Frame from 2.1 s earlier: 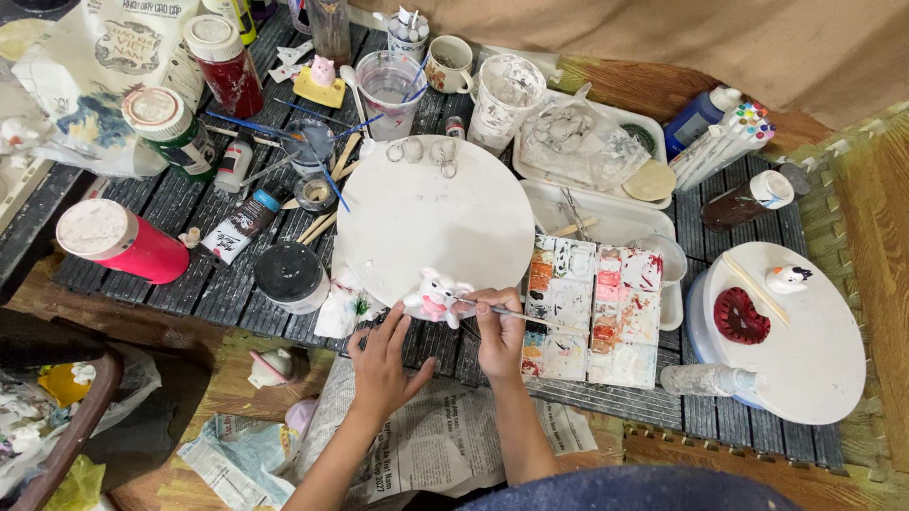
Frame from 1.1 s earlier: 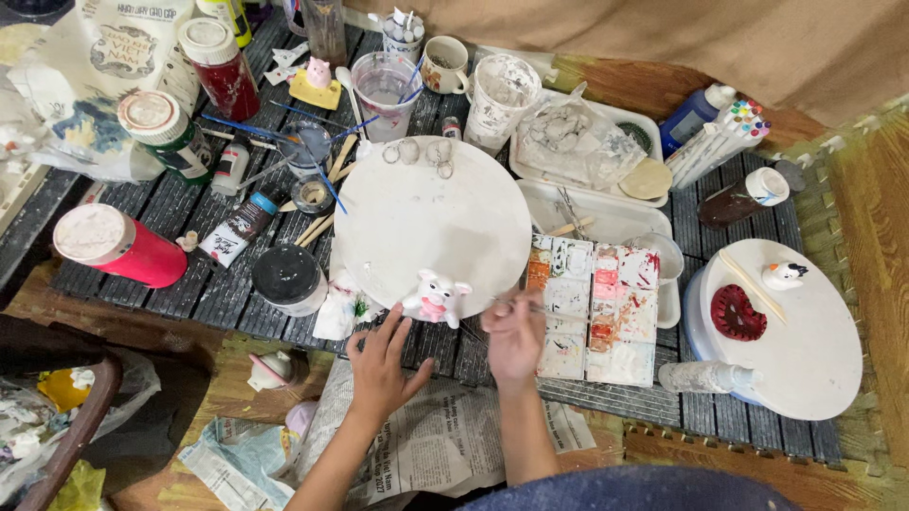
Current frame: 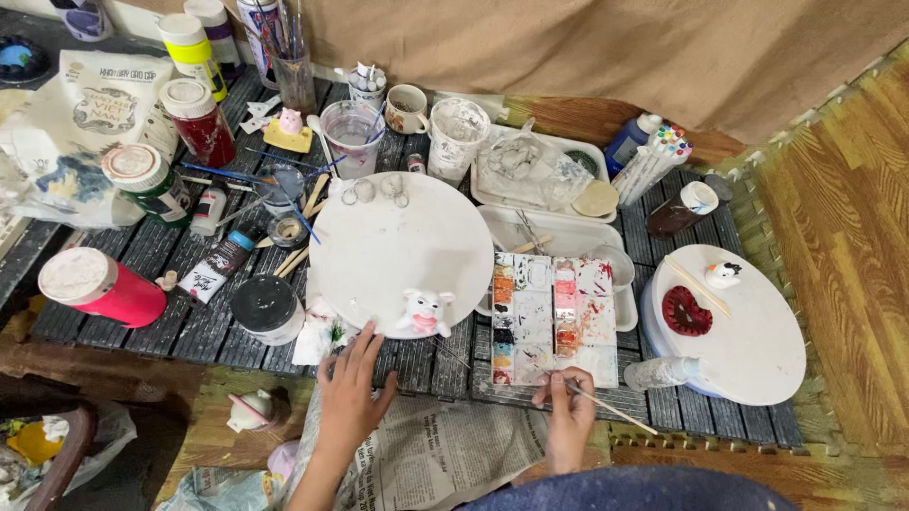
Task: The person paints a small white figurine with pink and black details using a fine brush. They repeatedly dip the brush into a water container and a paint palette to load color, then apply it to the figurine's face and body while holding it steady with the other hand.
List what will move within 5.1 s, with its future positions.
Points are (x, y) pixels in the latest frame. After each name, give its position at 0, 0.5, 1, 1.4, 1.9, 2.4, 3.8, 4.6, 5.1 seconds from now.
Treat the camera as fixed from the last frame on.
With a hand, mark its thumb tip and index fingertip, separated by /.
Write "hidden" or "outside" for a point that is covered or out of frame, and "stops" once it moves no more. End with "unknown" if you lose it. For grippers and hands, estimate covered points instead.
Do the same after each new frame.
fine paintbrush: (608, 407) (609, 408) (624, 411) (627, 416) (624, 415) (622, 415) (567, 391) (585, 393) (601, 398)
left hand: (391, 378)/(376, 338) (387, 375)/(369, 334) (380, 379)/(368, 347) (377, 373)/(363, 334) (392, 377)/(384, 341) (394, 377)/(390, 342) (394, 381)/(383, 342) (416, 398)/(421, 376) (431, 403)/(431, 371)
right hand: (558, 377)/(557, 377) (561, 375)/(561, 374) (578, 379)/(578, 376) (580, 378)/(583, 377) (582, 379)/(584, 378) (574, 380)/(576, 379) (549, 374)/(546, 372) (574, 380)/(570, 383) (594, 389)/(589, 385)

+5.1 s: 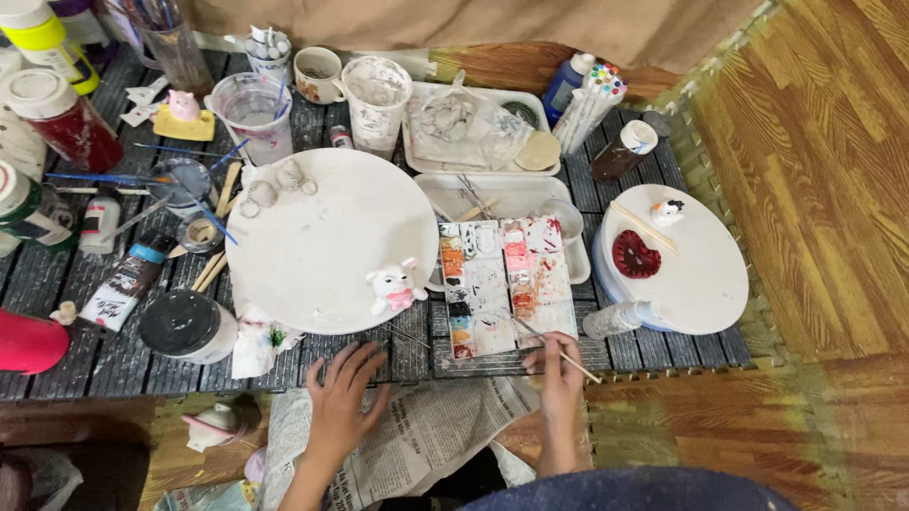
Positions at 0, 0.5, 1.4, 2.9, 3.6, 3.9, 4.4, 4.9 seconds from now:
fine paintbrush: (557, 349) (562, 345) (544, 327) (582, 346) (594, 353) (594, 355) (575, 304) (572, 278)
left hand: (386, 388)/(380, 356) (412, 390)/(414, 360) (453, 397)/(451, 337) stops
right hand: (550, 342)/(544, 339) (554, 338)/(553, 339) (542, 323)/(542, 329) (589, 345)/(586, 342) (602, 351)/(601, 349) (598, 352)/(600, 348) (568, 301)/(569, 300) (567, 276)/(566, 274)

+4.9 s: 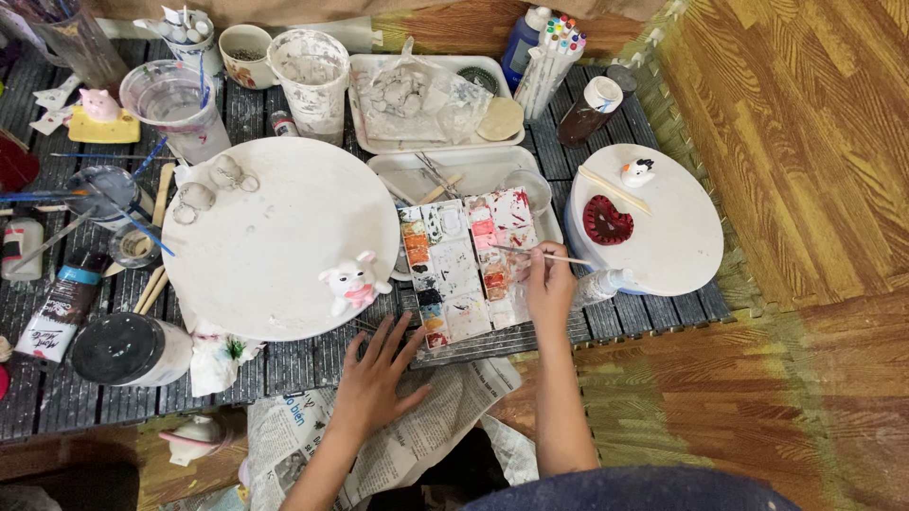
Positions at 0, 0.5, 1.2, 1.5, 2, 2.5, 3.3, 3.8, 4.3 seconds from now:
fine paintbrush: (541, 254) (547, 252) (523, 279) (518, 280) (524, 274) (520, 272) (490, 293) (496, 293) (508, 295)
right hand: (536, 252)/(536, 250) (544, 247)/(538, 248) (511, 273)/(508, 267) (506, 275)/(502, 269) (514, 270)/(511, 269) (512, 271)/(510, 266) (486, 295)/(488, 287) (489, 292)/(490, 288) (501, 297)/(502, 292)

